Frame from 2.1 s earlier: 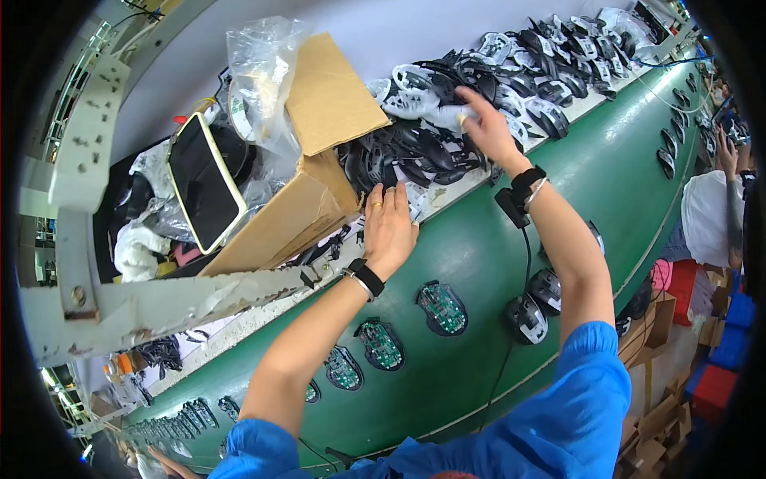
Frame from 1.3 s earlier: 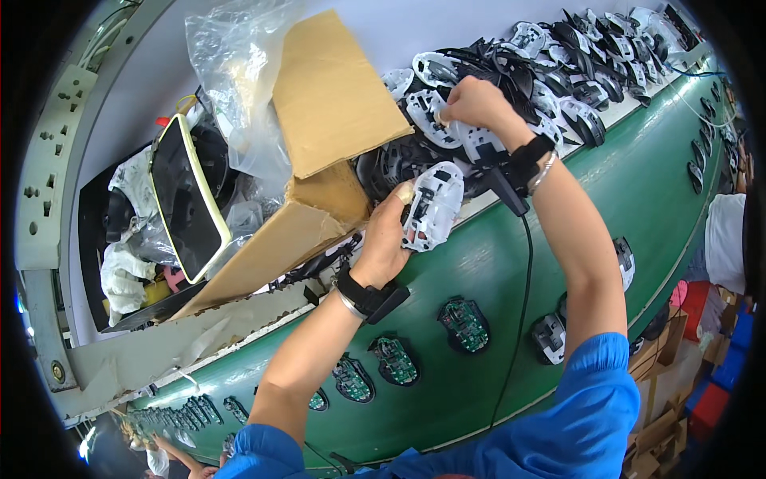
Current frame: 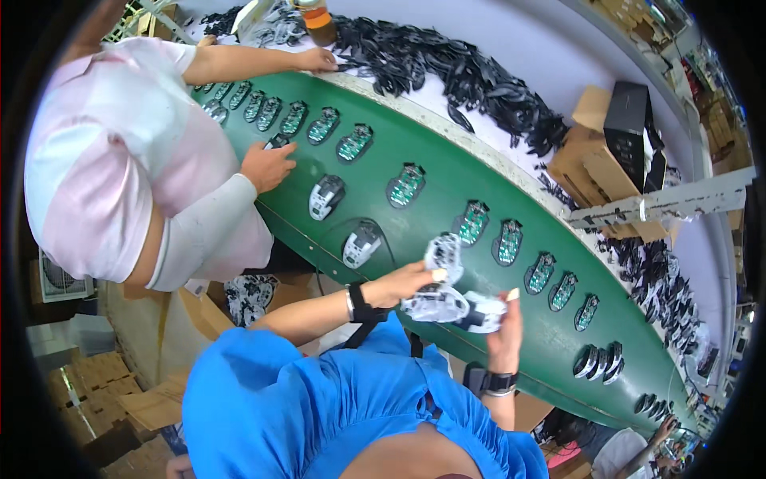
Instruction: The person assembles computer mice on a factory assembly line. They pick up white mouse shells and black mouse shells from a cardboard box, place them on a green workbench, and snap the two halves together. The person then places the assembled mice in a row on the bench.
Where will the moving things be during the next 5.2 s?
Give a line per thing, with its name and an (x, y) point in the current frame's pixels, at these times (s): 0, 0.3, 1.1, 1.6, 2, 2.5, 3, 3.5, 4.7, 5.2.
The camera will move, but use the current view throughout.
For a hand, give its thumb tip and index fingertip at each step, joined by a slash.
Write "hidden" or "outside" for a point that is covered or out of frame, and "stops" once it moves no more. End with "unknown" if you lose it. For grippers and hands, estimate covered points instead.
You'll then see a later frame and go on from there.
bunch of white mouse frames: (437, 285) (387, 226) (286, 61) hidden hidden hidden hidden hidden hidden hidden
white and black mouse shell: (481, 313) (402, 324) (457, 251) (476, 207) (437, 202) (321, 141) (330, 225) (338, 277) (459, 258) (462, 279)
white and black mouse shell: (361, 243) (361, 243) (361, 243) (361, 243) (373, 250) (388, 258) (374, 251) (377, 236) (371, 230) (371, 230)
black mouse side panel: hidden hidden hidden hidden hidden hidden hidden hidden (485, 231) (482, 256)
left hand: (445, 274)/(455, 270) (385, 214)/(403, 219) (277, 50)/(283, 53) (319, 70)/(332, 71) (437, 201)/(437, 191) (289, 120)/(329, 119) (182, 209)/(258, 148) (338, 273)/(340, 265) (446, 279)/(460, 239) (462, 305)/(464, 255)
right hand: (512, 296)/(502, 295) (420, 312)/(412, 312) (479, 247)/(471, 250) (501, 217)/(491, 211) (443, 233)/(448, 223) (383, 284)/(391, 272) (347, 329)/(354, 324) (380, 264)/(373, 258) (484, 242)/(460, 194) (484, 262)/(478, 256)

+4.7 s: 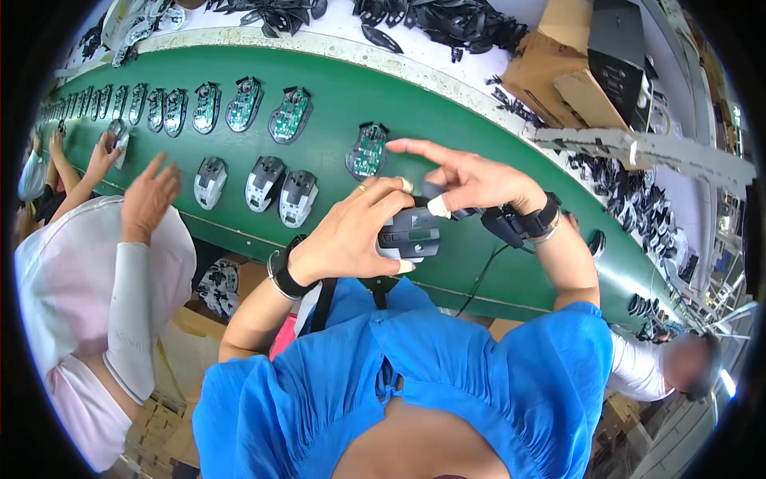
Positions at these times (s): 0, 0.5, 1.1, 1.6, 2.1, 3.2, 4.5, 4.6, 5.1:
white and black mouse shell: (409, 234) (421, 264) (411, 250) (427, 229) (420, 306) (304, 158) (344, 302) (316, 302) (282, 237)
black mouse side panel: (438, 194) (439, 215) (440, 243) (458, 204) (444, 297) hidden hidden hidden hidden
black mouse side panel: (382, 38) (382, 38) (382, 38) (382, 38) (382, 38) (382, 38) (401, 156) (392, 181) (435, 177)
left hand: (400, 262)/(407, 209) (426, 285)/(416, 230) (411, 213)/(412, 204) (426, 230)/(420, 184) (400, 330)/(415, 251) (306, 159)/(334, 139) (356, 310)/(354, 216) (339, 317)/(343, 203) (290, 225)/(307, 167)
right hand: (438, 210)/(395, 147) (443, 224)/(433, 214) (436, 257)/(438, 255) (447, 226)/(440, 210) (431, 338)/(442, 233) (362, 76)/(367, 39) (404, 177)/(414, 143) (380, 209)/(390, 176) (441, 193)/(446, 178)

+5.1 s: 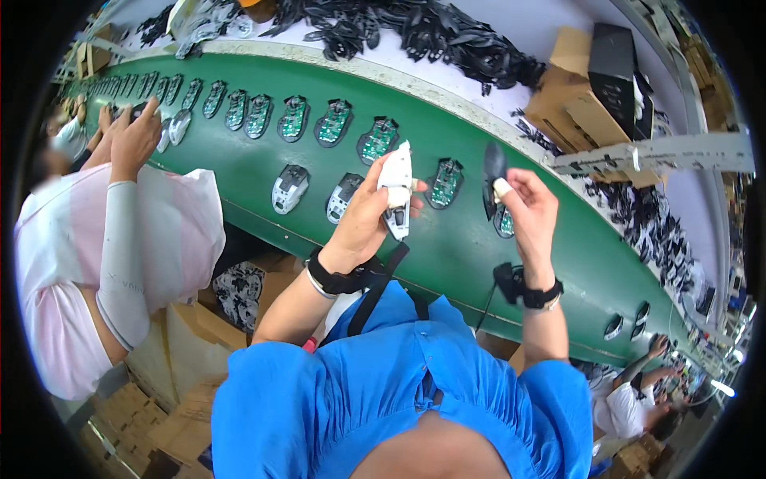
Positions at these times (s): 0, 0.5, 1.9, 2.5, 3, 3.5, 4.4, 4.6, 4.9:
white and black mouse shell: (396, 189) (407, 178) (457, 277) (573, 291) stops
white and black mouse shell: (382, 215) (382, 215) (382, 215) (403, 210) (398, 210) (384, 212) (398, 247) (389, 249) (386, 235)
black mouse side panel: (493, 177) (418, 185) (441, 277) hidden hidden hidden hidden hidden hidden
left hand: (398, 187)/(407, 156) (384, 156)/(404, 143) (426, 305)/(438, 253) (396, 239)/(379, 212) (391, 244)/(381, 212) (372, 220)/(376, 206) (392, 217)/(396, 205) (392, 216)/(395, 200) (400, 207)/(400, 187)
right hand: (498, 186)/(501, 177) (428, 197)/(442, 175) (463, 291)/(470, 267) (497, 151)/(502, 137) (483, 71)/(485, 59) (464, 186)/(461, 180) (431, 249)/(438, 248) (424, 248)/(432, 246) (423, 234)/(431, 210)

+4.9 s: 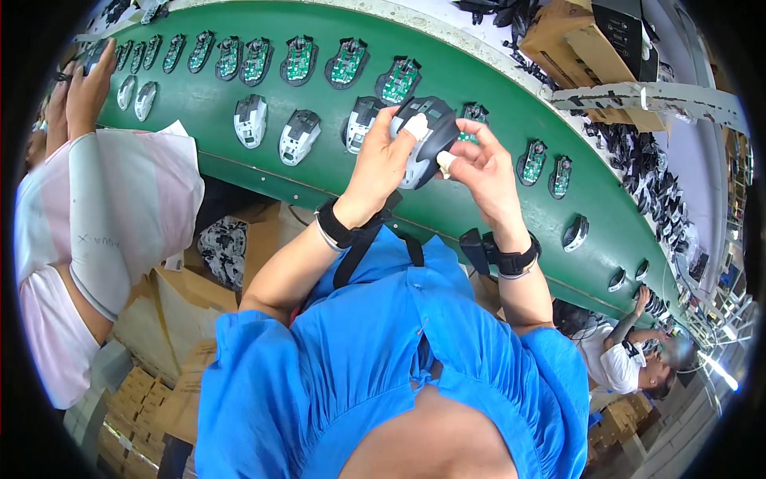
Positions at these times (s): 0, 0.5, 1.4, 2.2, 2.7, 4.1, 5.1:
white and black mouse shell: (421, 141) (432, 130) (516, 216) (578, 246) stops
white and black mouse shell: (361, 123) (361, 123) (361, 123) (394, 135) (419, 180) (565, 245) (565, 245)
white and black mouse shell: (299, 137) (299, 137) (299, 137) (299, 137) (299, 137) (356, 155) (438, 167)
black mouse side panel: (436, 150) (457, 137) hidden hidden hidden hidden hidden
black mouse side panel: hidden hidden hidden hidden hidden (459, 180) (474, 183)
left hand: (418, 128)/(415, 110) (424, 178)/(422, 105) (493, 239)/(504, 186) (399, 155)/(379, 112) (328, 167)/(294, 141) (352, 165)/(343, 140) (425, 149)/(420, 138)
right hand: (443, 155)/(449, 132) (457, 162)/(461, 125) (535, 205)/(545, 206) (411, 145)/(390, 110) (449, 192)/(430, 169) (453, 202)/(456, 180) (477, 199)/(481, 192)

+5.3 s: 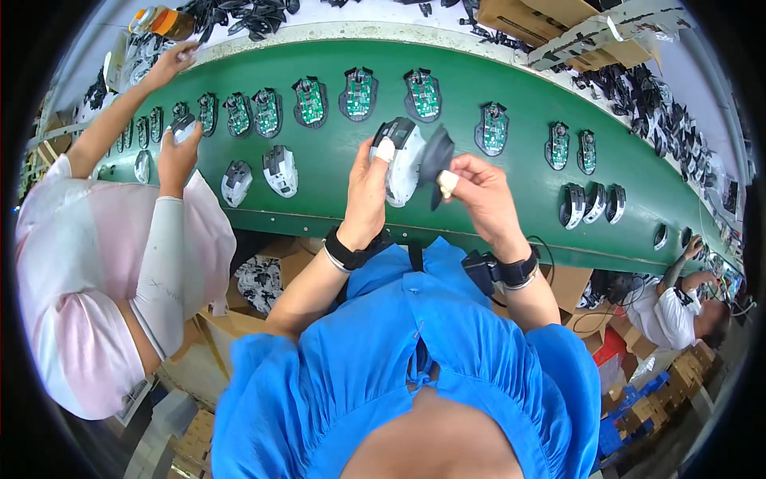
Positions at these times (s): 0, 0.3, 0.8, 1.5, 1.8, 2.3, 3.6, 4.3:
white and black mouse shell: (400, 160) (400, 165) (393, 153) (392, 223) (406, 166) (550, 193) (542, 196) (542, 196)
white and black mouse shell: (280, 170) (280, 170) (280, 170) (280, 170) (280, 170) (280, 170) (329, 173) (350, 175)
black mouse side panel: (436, 162) (419, 158) (423, 147) (424, 228) (430, 168) hidden hidden hidden
black mouse side panel: hidden hidden hidden hidden hidden hidden (432, 159) (359, 168)
left hand: (384, 146)/(391, 135) (392, 143)/(395, 134) (417, 190)/(391, 134) (402, 278)/(392, 198) (426, 204)/(404, 155) (345, 170)/(315, 136) (326, 168)/(326, 155) (329, 156)/(340, 147)
right hand: (444, 177)/(444, 171) (424, 179)/(427, 171) (420, 164)/(419, 153) (413, 270)/(406, 181) (432, 197)/(443, 151) (539, 185)/(572, 185) (446, 166)/(447, 152) (362, 181)/(373, 180)

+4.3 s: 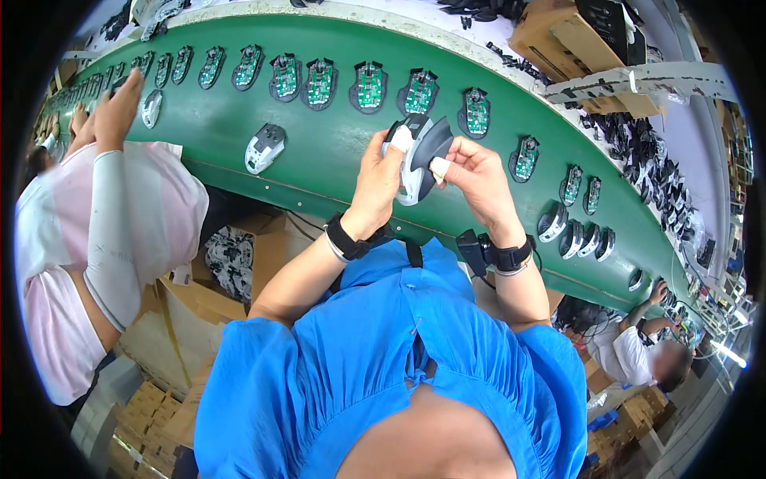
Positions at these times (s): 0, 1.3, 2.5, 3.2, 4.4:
white and black mouse shell: (410, 159) (426, 177) (524, 224) stops
white and black mouse shell: (264, 147) (264, 147) (264, 147) (277, 144) (380, 124)
black mouse side panel: (432, 153) (446, 179) hidden hidden hidden
black mouse side panel: hidden hidden hidden (465, 10) (409, 119)
left hand: (400, 135)/(403, 130) (415, 221)/(420, 146) (288, 160)/(274, 130) (288, 158)/(266, 136) (395, 171)/(368, 110)
right hand: (433, 165)/(442, 168) (432, 193)/(431, 171) (506, 162)/(536, 154) (472, 20)/(472, 13) (394, 147)/(417, 104)

